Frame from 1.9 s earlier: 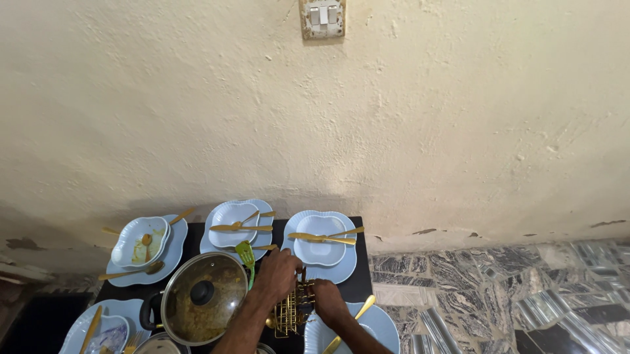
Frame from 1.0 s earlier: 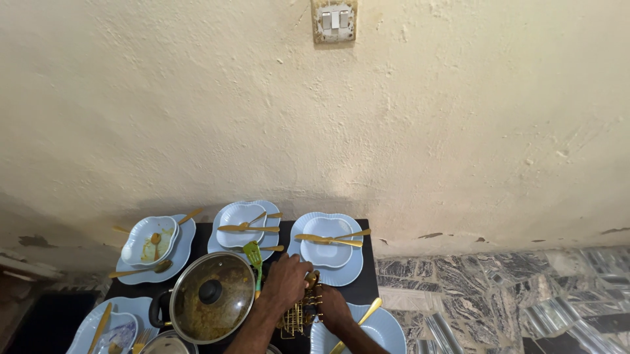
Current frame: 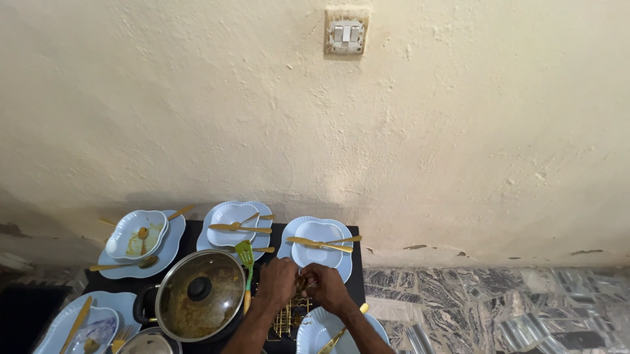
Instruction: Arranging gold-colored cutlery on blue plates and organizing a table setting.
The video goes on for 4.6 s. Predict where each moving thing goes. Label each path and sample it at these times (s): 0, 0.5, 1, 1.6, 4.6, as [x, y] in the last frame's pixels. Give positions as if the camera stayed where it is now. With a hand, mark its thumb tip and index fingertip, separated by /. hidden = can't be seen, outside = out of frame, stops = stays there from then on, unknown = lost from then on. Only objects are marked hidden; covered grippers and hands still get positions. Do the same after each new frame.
small gold fork: [340, 241] [340, 241] [340, 241] [340, 241] [369, 235]
gold wire cutlery rack: [290, 311] [289, 311] [289, 312] [291, 314] [294, 324]
left hand: [293, 282]/[291, 279] [293, 285]/[291, 277] [293, 281]/[290, 275] [297, 280]/[295, 274] [308, 317]/[308, 313]
right hand: [305, 295]/[302, 277] [301, 289]/[301, 275] [307, 291]/[305, 268] [306, 290]/[304, 273] [385, 263]/[381, 254]

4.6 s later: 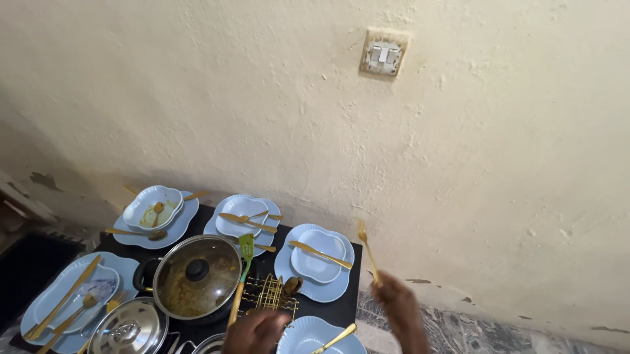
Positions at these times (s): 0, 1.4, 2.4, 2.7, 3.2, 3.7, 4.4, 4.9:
small gold fork: [368, 251] [305, 302] [294, 307] [291, 303] [289, 301] hidden hidden hidden
gold wire cutlery rack: [271, 298] [271, 298] [268, 325] [268, 321] [272, 317] [275, 317] [281, 301] [276, 303]
left hand: [289, 314]/[290, 311] [310, 284]/[307, 277] [290, 290]/[290, 287] [283, 286]/[283, 283] [282, 290]/[281, 288] [282, 289]/[281, 287] [285, 278]/[282, 278] [269, 290]/[271, 285]
right hand: [379, 282]/[376, 273] [312, 314]/[313, 308] [304, 317]/[303, 308] [300, 310]/[298, 304] [296, 309]/[294, 304] [291, 310]/[291, 308] [288, 305]/[286, 300] unknown

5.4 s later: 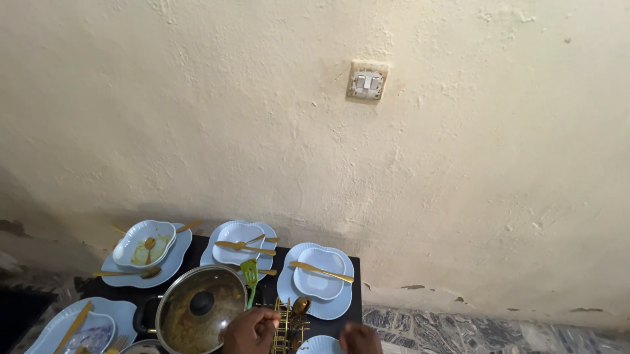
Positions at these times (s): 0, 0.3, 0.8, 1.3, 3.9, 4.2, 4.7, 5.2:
small blue scalloped bowl: [319, 273] [322, 279] [333, 248] [347, 192] [315, 280] stops
gold table knife: [321, 271] [321, 271] [335, 247] [347, 188] [322, 281] stops
left hand: [273, 320]/[275, 314] [268, 339]/[270, 334] [274, 341]/[274, 333] [276, 326]/[278, 320] outside outside outside outside
right hand: [348, 325]/[346, 341] [334, 303]/[335, 315] [352, 273]/[350, 274] [378, 215]/[372, 216] outside outside outside outside

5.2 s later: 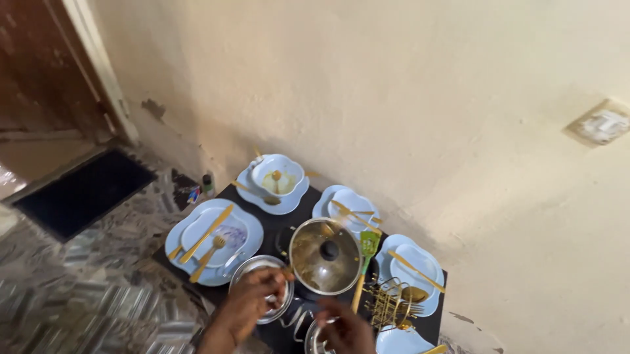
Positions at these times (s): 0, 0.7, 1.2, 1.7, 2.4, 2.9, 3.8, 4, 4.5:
gold dinner fork: [281, 277] [446, 285] [421, 276] [391, 283] [381, 276] [385, 283] [383, 291] [383, 290] hidden
left hand: [279, 277]/[286, 279] [401, 283]/[409, 295] [374, 264]/[376, 274] [360, 268]/[363, 269] [364, 272]/[367, 272] [370, 276]/[372, 276] [374, 283]/[376, 284] [370, 284]/[373, 284] [383, 298]/[386, 285]
right hand: [323, 323]/[323, 302] [494, 284]/[487, 276] [469, 285]/[463, 272] [410, 276]/[421, 278] [393, 270]/[405, 279] [394, 292]/[403, 286] [389, 296]/[392, 292] [391, 299]/[392, 292] [421, 318]/[424, 302]

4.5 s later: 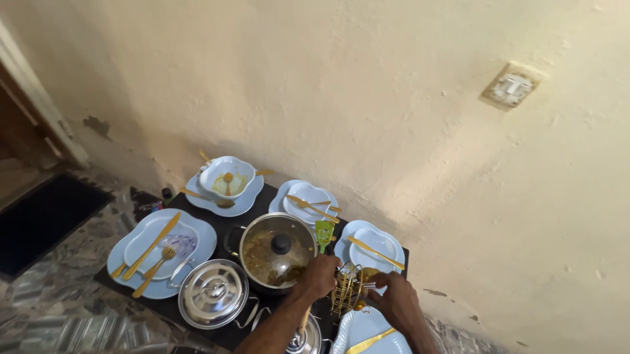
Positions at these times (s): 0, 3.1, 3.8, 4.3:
gold dinner fork: [154, 272] [212, 208] [374, 242] [365, 255]
gold wire cutlery rack: [345, 290] [358, 278] stops
left hand: [336, 280]/[338, 267] [185, 229]/[195, 237] [326, 235]/[324, 246] [325, 249]/[329, 253]
right hand: [367, 292]/[371, 277] [478, 218]/[473, 207] [422, 255]/[417, 245] [400, 258]/[397, 249]

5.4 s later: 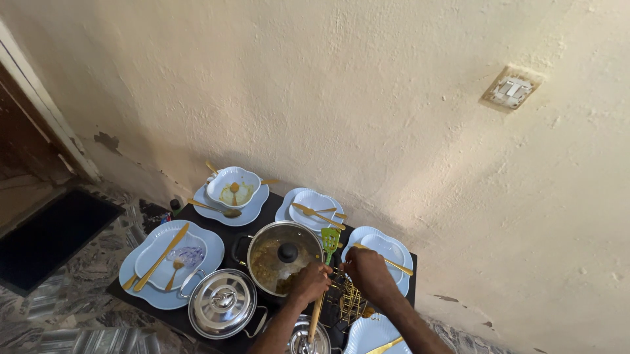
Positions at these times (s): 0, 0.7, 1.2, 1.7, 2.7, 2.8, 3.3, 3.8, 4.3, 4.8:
gold dinner fork: [337, 269] [339, 273] [339, 276] [339, 276] [353, 281] stops
left hand: [326, 275]/[330, 272] [329, 274]/[333, 270] [332, 276]/[333, 271] [331, 277]/[332, 272] [344, 283]/[347, 282] [343, 282]/[346, 281] [340, 282]/[343, 278] [341, 287]/[339, 278] [338, 273]/[339, 273] [340, 276]/[342, 274]
right hand: [341, 265]/[348, 263] [345, 279]/[345, 271] [347, 285]/[349, 282] [345, 287]/[351, 282] [361, 292]/[357, 278] [361, 292]/[357, 277] [354, 291]/[354, 277] [361, 294]/[360, 281] [359, 289]/[358, 278] [358, 290]/[356, 277]

